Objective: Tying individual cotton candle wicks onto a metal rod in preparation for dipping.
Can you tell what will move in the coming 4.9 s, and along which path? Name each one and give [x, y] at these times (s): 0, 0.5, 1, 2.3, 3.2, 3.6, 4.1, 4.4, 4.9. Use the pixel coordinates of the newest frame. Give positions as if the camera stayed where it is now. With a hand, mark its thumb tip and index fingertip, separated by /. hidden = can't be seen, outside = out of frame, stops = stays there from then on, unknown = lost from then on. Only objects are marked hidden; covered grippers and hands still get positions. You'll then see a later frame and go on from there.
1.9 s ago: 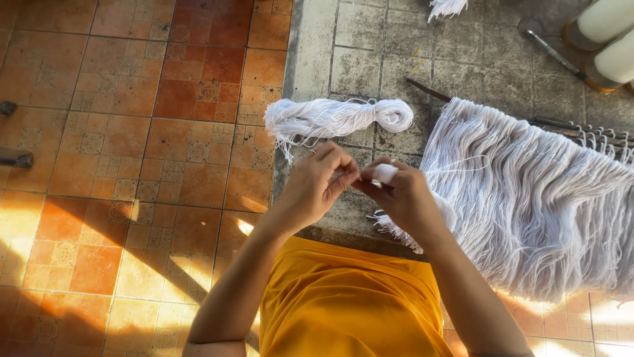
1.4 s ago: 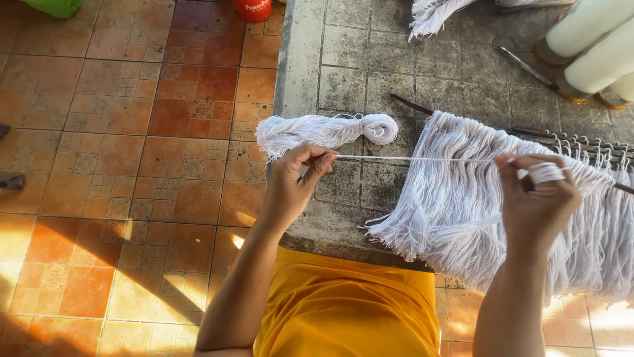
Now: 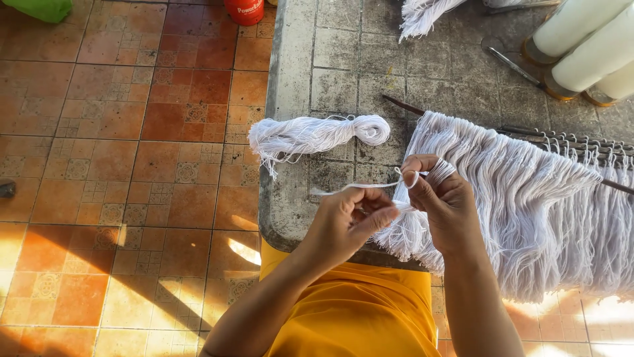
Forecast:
bunch of looped white wicks: [441, 173] [445, 183] [441, 182] [420, 186] [436, 181] [435, 186] [442, 189] [443, 187] [437, 196]
white cotton wick strand: [371, 185] [398, 191] [397, 184] [372, 192] [400, 180] [399, 179] [401, 185] [394, 184] [393, 181]
left hand: [393, 210]/[389, 204] [398, 196]/[390, 190] [389, 187]/[390, 183] [374, 172]/[374, 174] [397, 188]/[396, 185] [387, 188]/[387, 189] [394, 193]/[394, 191] [377, 184]/[379, 184] [393, 188]/[393, 185]
right hand: [409, 174]/[407, 175] [400, 177]/[413, 176] [400, 190]/[413, 178] [378, 194]/[378, 188] [404, 183]/[406, 184] [398, 184]/[401, 185] [398, 186]/[403, 185] [401, 187]/[406, 188] [397, 192]/[401, 187]

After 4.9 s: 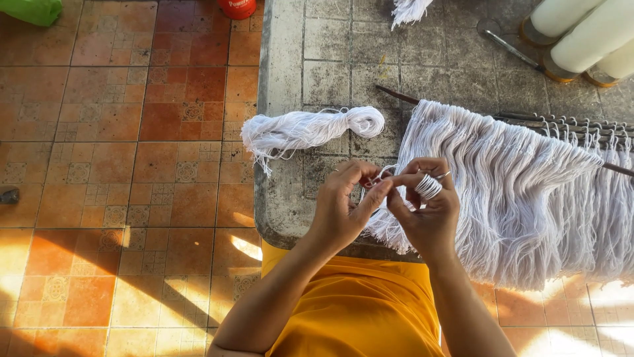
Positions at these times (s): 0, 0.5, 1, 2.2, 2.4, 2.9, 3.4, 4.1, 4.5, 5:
bunch of looped white wicks: [428, 186] [434, 172] [440, 175] [419, 171] [419, 176] [414, 178] [408, 177] [387, 126] [384, 127] [396, 121]
left hand: [382, 181]/[382, 178] [383, 189]/[381, 189] [377, 177]/[379, 178] [377, 176]/[375, 180] [373, 174]/[373, 176] [399, 188]/[394, 185] [405, 192]/[402, 184] [344, 135]/[345, 131] [355, 135]/[349, 130] [356, 138]/[365, 136]
right hand: [388, 184]/[391, 180] [391, 171]/[391, 163] [394, 174]/[398, 173] [394, 182]/[387, 166] [392, 187]/[387, 187] [430, 162]/[395, 136] [429, 158]/[396, 148] [365, 145]/[365, 135] [360, 137]/[361, 133] [364, 131]/[367, 130]

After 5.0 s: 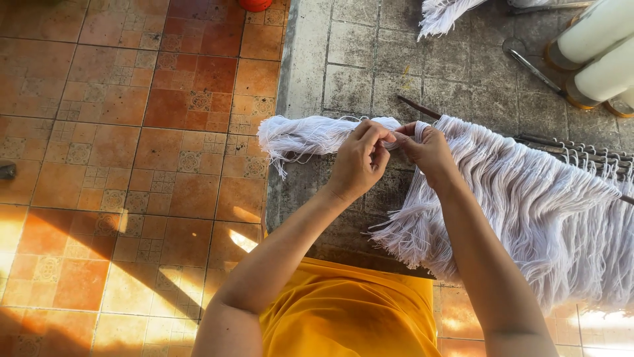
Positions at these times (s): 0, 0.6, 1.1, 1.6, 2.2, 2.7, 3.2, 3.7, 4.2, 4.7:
bunch of looped white wicks: [422, 130] outside [536, 157] [522, 159] [412, 182] [416, 200] [497, 199] [460, 216] [473, 217] [474, 209]
white cotton wick strand: hidden hidden [401, 178] [395, 189] [359, 193] [375, 201] [410, 187] [403, 217] [382, 237] [431, 211]
left hand: [380, 144]/[390, 142] [377, 142]/[388, 134] [357, 193]/[370, 178] [327, 190]/[327, 183] [323, 205]/[317, 201] [377, 214]/[389, 182] [376, 198]/[380, 197] [416, 246]/[422, 242] [423, 225]/[428, 218] [422, 214]/[417, 209]
right hand: [388, 137]/[390, 136] [556, 231]/[556, 210] [483, 162]/[491, 158] [472, 162]/[483, 171] [392, 187]/[380, 201] [379, 202]/[383, 194] [450, 196]/[468, 188] [411, 221]/[412, 214] [424, 222]/[427, 216] [424, 209]/[428, 208]

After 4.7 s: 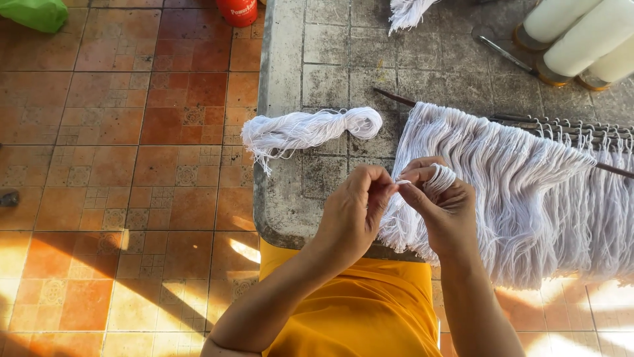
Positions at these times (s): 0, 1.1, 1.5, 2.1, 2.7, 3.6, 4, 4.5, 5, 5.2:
bunch of looped white wicks: [441, 178] [420, 178] [414, 169] [407, 173] [411, 173] hidden hidden [401, 153] [472, 193] [457, 307]
white cotton wick strand: [400, 183] [377, 174] [375, 190] hidden hidden hidden hidden hidden hidden hidden
left hand: [391, 186]/[386, 182] [362, 165]/[366, 175] [377, 174]/[376, 181] [382, 180]/[379, 177] [386, 181]/[383, 180] [350, 184]/[350, 188] [355, 173]/[355, 176] [339, 126]/[346, 120] [336, 126]/[344, 116] [336, 121]/[342, 110]
right hand: [394, 183]/[399, 182] [395, 180]/[388, 188] [382, 183]/[377, 173] [428, 165]/[385, 143] [439, 163]/[393, 138] unknown

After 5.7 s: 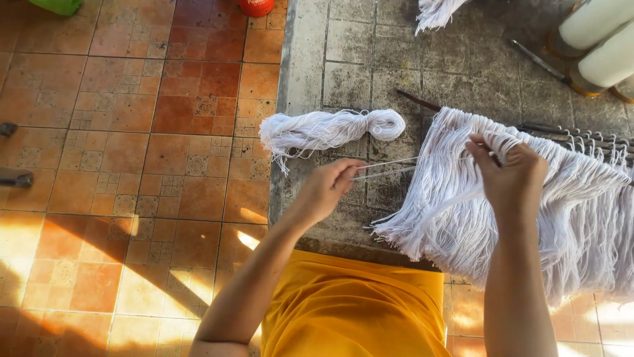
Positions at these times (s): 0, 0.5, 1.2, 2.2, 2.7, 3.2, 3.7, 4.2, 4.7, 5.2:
bunch of looped white wicks: [503, 146] [492, 155] [494, 155] [436, 179] [616, 181] [466, 165] [486, 180] [472, 166] [463, 173] [459, 176]
white cotton wick strand: [401, 165] [393, 173] [395, 169] [401, 185] [457, 155] [411, 169] [390, 185] [396, 180] [426, 176] [436, 175]
left hand: [354, 177]/[363, 169] [329, 176]/[327, 174] [319, 173]/[313, 175] [395, 181]/[386, 181] [366, 157]/[373, 160] [401, 175]/[401, 175] [421, 185]/[421, 181] [421, 198]/[418, 195] [415, 179]/[411, 177] [423, 181]/[431, 178]
right hand: [466, 148]/[475, 140] [467, 159]/[496, 182] [475, 164]/[489, 180] [394, 197]/[394, 180] [553, 149]/[562, 160] [416, 173]/[420, 166] [427, 188]/[430, 185] [426, 168]/[428, 170] [423, 178]/[427, 177] [432, 186]/[425, 185]

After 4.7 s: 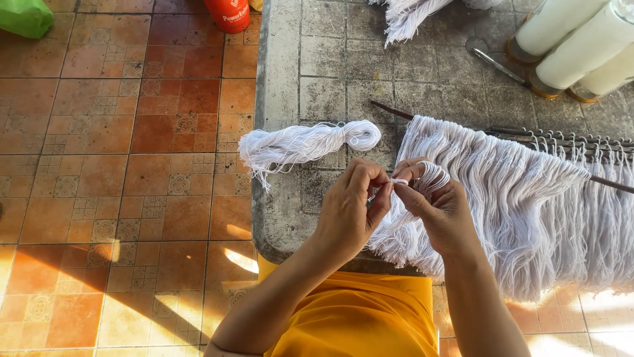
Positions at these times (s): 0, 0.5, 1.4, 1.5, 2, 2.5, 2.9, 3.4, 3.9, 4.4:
bunch of looped white wicks: [431, 177] [429, 179] [415, 181] [417, 182] [437, 185] [410, 184] [414, 181] [425, 216] [425, 179] [422, 187]
white cotton wick strand: [396, 181] [407, 179] [381, 183] [379, 183] [384, 191] [376, 194] [379, 191] [390, 192] [394, 187] [399, 201]
left hand: [386, 185]/[382, 183] [393, 186]/[399, 183] [367, 178]/[364, 175] [363, 176]/[358, 170] [362, 186]/[356, 173] [376, 191]/[374, 178] [375, 195]/[376, 181] [384, 206]/[385, 210] [392, 188]/[390, 182] [380, 180]/[369, 175]
right hand: [394, 183]/[398, 182] [405, 190]/[399, 189] [400, 187]/[390, 192] [395, 189]/[389, 192] [396, 183]/[397, 182] [374, 200]/[379, 194] [373, 194]/[382, 193] [394, 182]/[396, 197] [408, 194]/[395, 180] [404, 199]/[407, 200]

